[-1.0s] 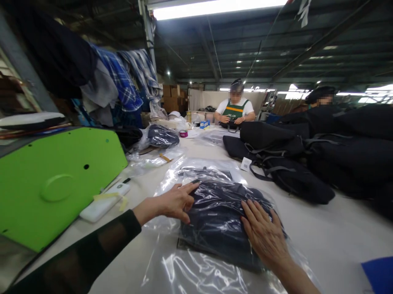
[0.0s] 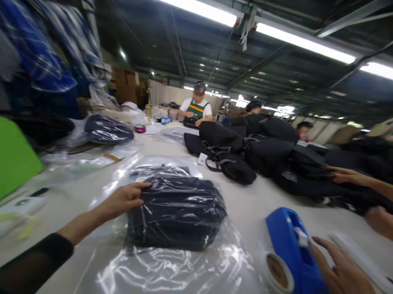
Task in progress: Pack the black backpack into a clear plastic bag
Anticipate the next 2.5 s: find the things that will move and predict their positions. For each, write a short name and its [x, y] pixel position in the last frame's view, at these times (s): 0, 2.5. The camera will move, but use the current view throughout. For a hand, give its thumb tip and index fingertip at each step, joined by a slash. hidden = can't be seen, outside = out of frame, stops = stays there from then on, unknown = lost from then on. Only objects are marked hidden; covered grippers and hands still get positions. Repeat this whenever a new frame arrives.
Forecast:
left hand: [145, 201]/[128, 205] [146, 206]/[149, 196]
right hand: [308, 244]/[306, 239] [159, 219]/[167, 229]

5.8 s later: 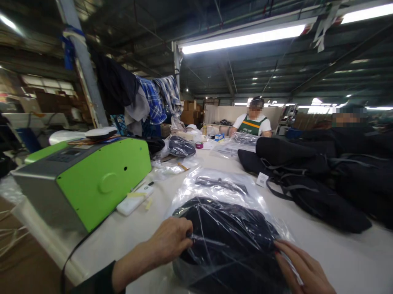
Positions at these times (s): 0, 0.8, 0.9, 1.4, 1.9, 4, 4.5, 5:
black backpack in clear plastic bag: [224, 243] [226, 241] [225, 239] [220, 241] [224, 246] hidden [233, 257] [226, 240]
strip of clear tape: hidden hidden hidden hidden hidden hidden outside [214, 247]
left hand: [188, 246]/[191, 241] [178, 268]/[182, 263] [178, 279]/[179, 275] [186, 234]/[172, 252] [182, 235]/[180, 235] unknown
right hand: [275, 264]/[270, 245] [206, 234]/[201, 219] [204, 239]/[198, 226] [210, 241]/[206, 236] [213, 239]/[216, 247] unknown

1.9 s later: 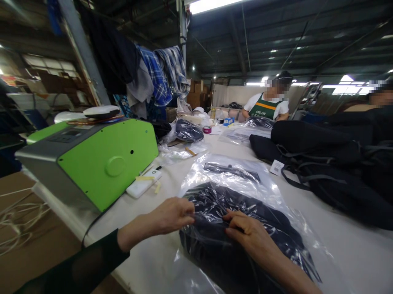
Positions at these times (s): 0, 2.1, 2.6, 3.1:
black backpack in clear plastic bag: [239, 237] hidden [247, 246] [241, 230]
strip of clear tape: hidden hidden outside [229, 238]

